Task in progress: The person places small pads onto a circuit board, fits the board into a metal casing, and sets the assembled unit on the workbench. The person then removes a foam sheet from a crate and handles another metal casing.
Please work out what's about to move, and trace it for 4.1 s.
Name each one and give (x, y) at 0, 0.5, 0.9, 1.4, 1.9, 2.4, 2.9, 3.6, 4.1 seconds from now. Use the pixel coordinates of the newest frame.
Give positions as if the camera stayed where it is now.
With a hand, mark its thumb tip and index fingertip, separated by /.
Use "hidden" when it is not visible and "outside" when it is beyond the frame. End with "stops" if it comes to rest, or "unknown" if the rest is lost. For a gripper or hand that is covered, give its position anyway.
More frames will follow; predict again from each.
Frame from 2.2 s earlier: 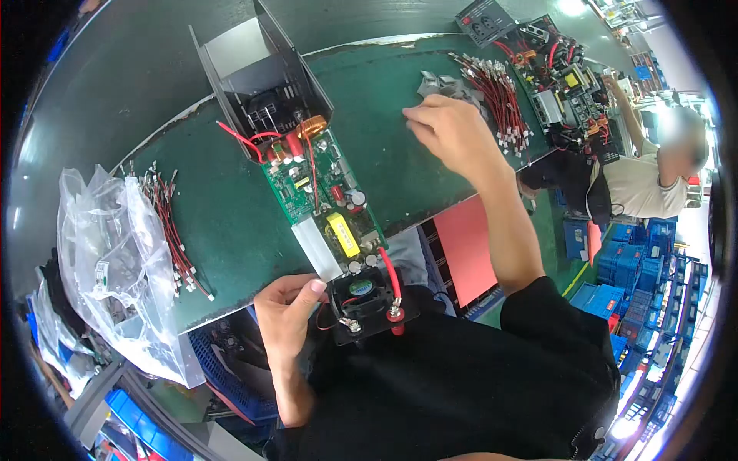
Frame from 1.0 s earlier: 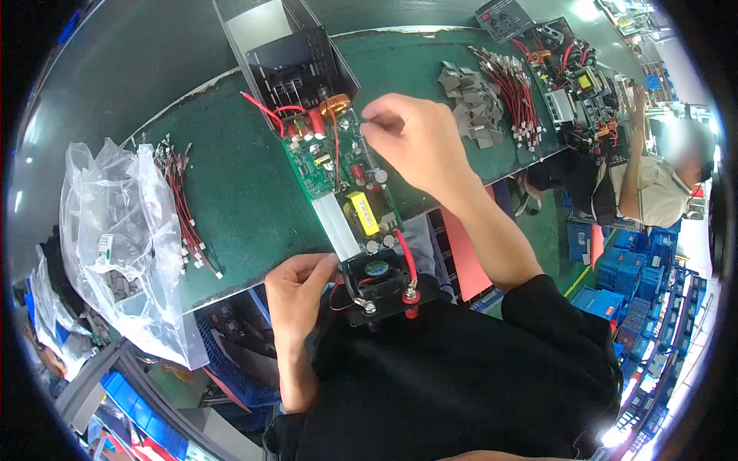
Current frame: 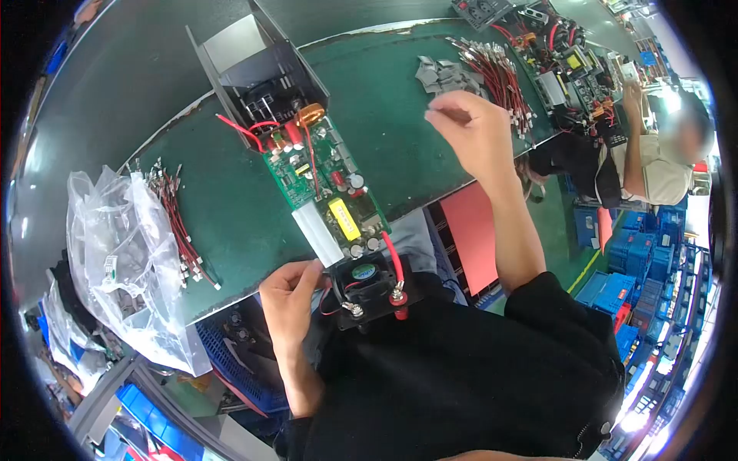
green circuit board with fan: (329, 198) (330, 197) (333, 197) (332, 193) (330, 191) (333, 196) (355, 194) (364, 198) (360, 192)
dark metal casing: (255, 67) (255, 67) (255, 67) (255, 67) (255, 67) (249, 68) (235, 79) (230, 83) (231, 88)
small gray pad: (428, 111) (330, 121) (331, 122) hidden hidden hidden hidden hidden hidden
left hand: (315, 265)/(320, 265) (315, 264)/(322, 264) (315, 263)/(322, 265) (312, 260)/(324, 263) (311, 266)/(323, 265) (210, 26)/(168, 41) (202, 38)/(196, 33) (194, 40)/(194, 34) (195, 42)/(198, 42)
right hand: (435, 117)/(435, 102) (342, 122)/(340, 116) (349, 124)/(337, 118) (369, 136)/(353, 113) (452, 178)/(441, 157) (376, 324)/(394, 254) (393, 297)/(395, 241) (402, 288)/(399, 236) (395, 277)/(405, 226)

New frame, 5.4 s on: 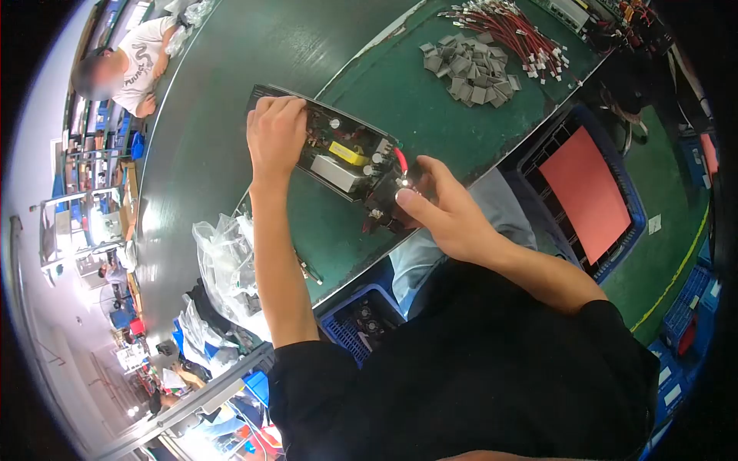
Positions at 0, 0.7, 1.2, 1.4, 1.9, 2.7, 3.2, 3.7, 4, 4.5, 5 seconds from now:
green circuit board with fan: (341, 150) (349, 148) (349, 151) (347, 151) (347, 150) (347, 151) (346, 151) (345, 151) (335, 150) (242, 95) (187, 52)
dark metal casing: (321, 145) (324, 144) (321, 146) (321, 146) (322, 146) (323, 147) (322, 145) (321, 146) (320, 142) (240, 99) (190, 56)
left hand: (302, 110)/(302, 102) (300, 120)/(303, 117) (300, 116)/(309, 108) (303, 114)/(309, 104) (295, 119)/(301, 111) (300, 120)/(311, 105) (306, 112)/(311, 107) (307, 111)/(309, 106) (273, 115)/(267, 113) (356, 239)/(353, 250) (362, 238)/(356, 247)
right hand: (403, 194)/(412, 164) (407, 199)/(418, 164) (406, 200)/(416, 166) (406, 198)/(416, 166) (406, 198)/(416, 166) (405, 200)/(416, 167) (405, 200)/(417, 167) (405, 200)/(418, 167) (383, 199)/(381, 187) (252, 106)/(257, 105) (228, 18)/(234, 21)

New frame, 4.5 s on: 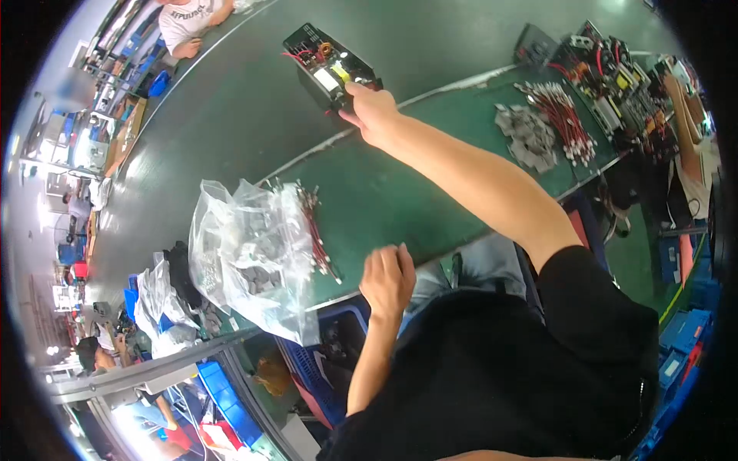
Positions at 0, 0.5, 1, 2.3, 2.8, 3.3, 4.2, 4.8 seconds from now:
green circuit board with fan: (336, 71) (279, 8) (279, 8) hidden hidden hidden hidden hidden
dark metal casing: (326, 75) (277, 14) (277, 14) hidden hidden hidden hidden hidden
pink foam sheet: (579, 227) (579, 227) (579, 227) (566, 266) (611, 277) (407, 382) (356, 365) (368, 356)
left hand: (402, 246)/(397, 255) (404, 247)/(398, 253) (398, 254)/(399, 252) (398, 252)/(390, 248) (541, 293)/(546, 285) (398, 428)/(396, 412) (350, 358)/(354, 357) (392, 367)/(392, 375)
right hand: (346, 86)/(347, 88) outside/(334, 5) (608, 120)/(602, 126) (555, 311)/(558, 322) (621, 290)/(622, 281) (418, 420)/(402, 418) (554, 289)/(555, 290) (535, 274)/(540, 270)

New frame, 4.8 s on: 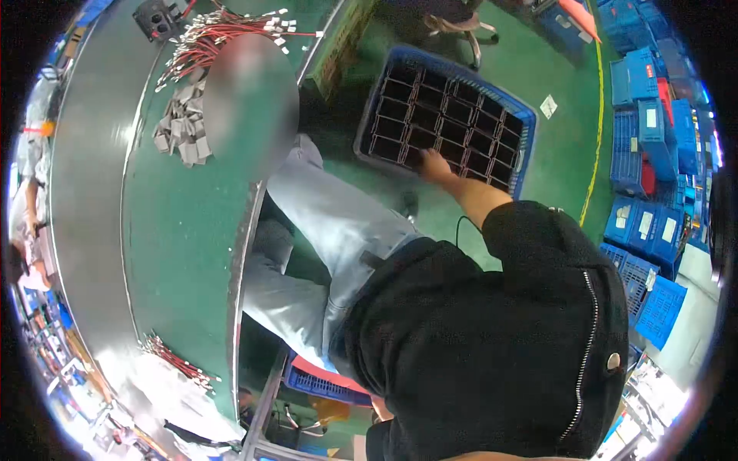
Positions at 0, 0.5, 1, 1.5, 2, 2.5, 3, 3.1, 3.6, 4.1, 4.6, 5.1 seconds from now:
pink foam sheet: (329, 377) (300, 390) stops
ribbed metal casing: hidden hidden (431, 154) (289, 252) (189, 294) (185, 272) (178, 267) (178, 268) (176, 282) (177, 277) (180, 276) (142, 307)
left hand: (359, 365)/(368, 368) (356, 377)/(365, 385) (304, 354)/(311, 359) (198, 422)/(242, 354) (196, 357)/(183, 329) (182, 363)/(153, 350) (191, 359)/(151, 354) (192, 357)/(152, 353) (198, 358)/(155, 355) (207, 355)/(155, 359) (201, 353)/(160, 348) (158, 369)/(143, 360)
right hand: (421, 163)/(424, 154) (420, 162)/(420, 163) (446, 145)/(455, 143) (388, 427)/(391, 422) (225, 423)/(174, 326) (234, 332)/(211, 306) (230, 321)/(203, 321) (228, 322)/(200, 318) (218, 312)/(161, 297) (219, 308)/(187, 303) (205, 310)/(180, 311) (190, 365)/(148, 303)

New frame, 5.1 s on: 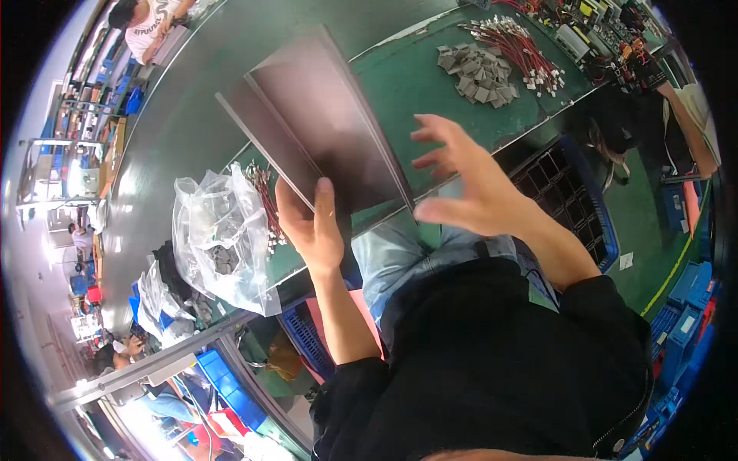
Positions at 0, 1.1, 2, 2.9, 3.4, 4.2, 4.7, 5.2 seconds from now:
ribbed metal casing: (317, 133) (370, 149) stops
black cloth: (170, 271) (170, 271) (170, 271) (168, 278) (255, 302) (231, 300) (246, 290) (223, 292)
left hand: (322, 180)/(305, 161) (271, 237)/(246, 233) (285, 320)/(283, 323) (152, 336)/(146, 327) (153, 346)/(143, 354) (225, 403)/(207, 365) (195, 354)/(180, 324) (181, 280)/(168, 274)
right hand: (424, 196)/(423, 129) (373, 151)/(395, 116) (318, 246)/(291, 228) (233, 353)/(194, 343) (138, 343)/(142, 331) (185, 407)/(181, 400) (283, 385)/(226, 392) (473, 210)/(468, 183)

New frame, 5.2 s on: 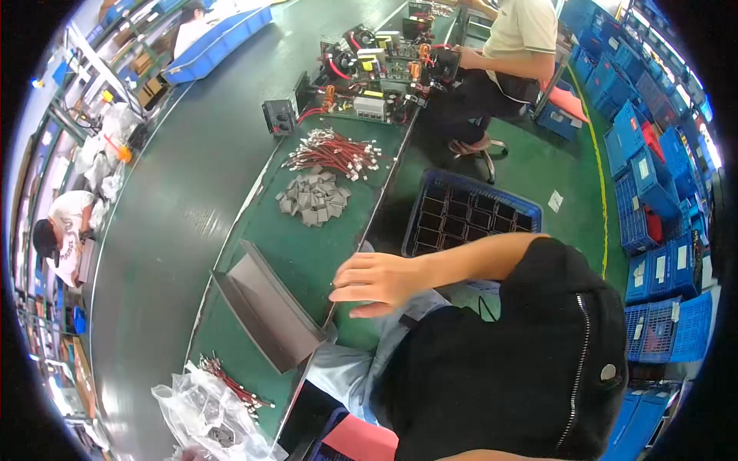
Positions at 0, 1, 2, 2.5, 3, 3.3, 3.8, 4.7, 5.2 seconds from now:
ribbed metal casing: (269, 305) (277, 283) (275, 289) (273, 293) (270, 288) (263, 294) (263, 296) (240, 319) (237, 315)
left hand: (195, 454)/(185, 456) (292, 330)/(281, 329) (288, 312)/(281, 331) (287, 307)/(280, 328) (287, 307)/(281, 327) (287, 323)/(275, 332) (258, 335)/(260, 336) (271, 329)/(260, 330) (275, 337)/(268, 342)
right hand: (355, 310)/(335, 297) (406, 297)/(402, 282) (349, 298)/(327, 273) (316, 257)/(299, 229) (306, 286)/(302, 274) (299, 278)/(275, 263) (369, 283)/(356, 261) (456, 259)/(456, 253) (454, 256)/(453, 250)

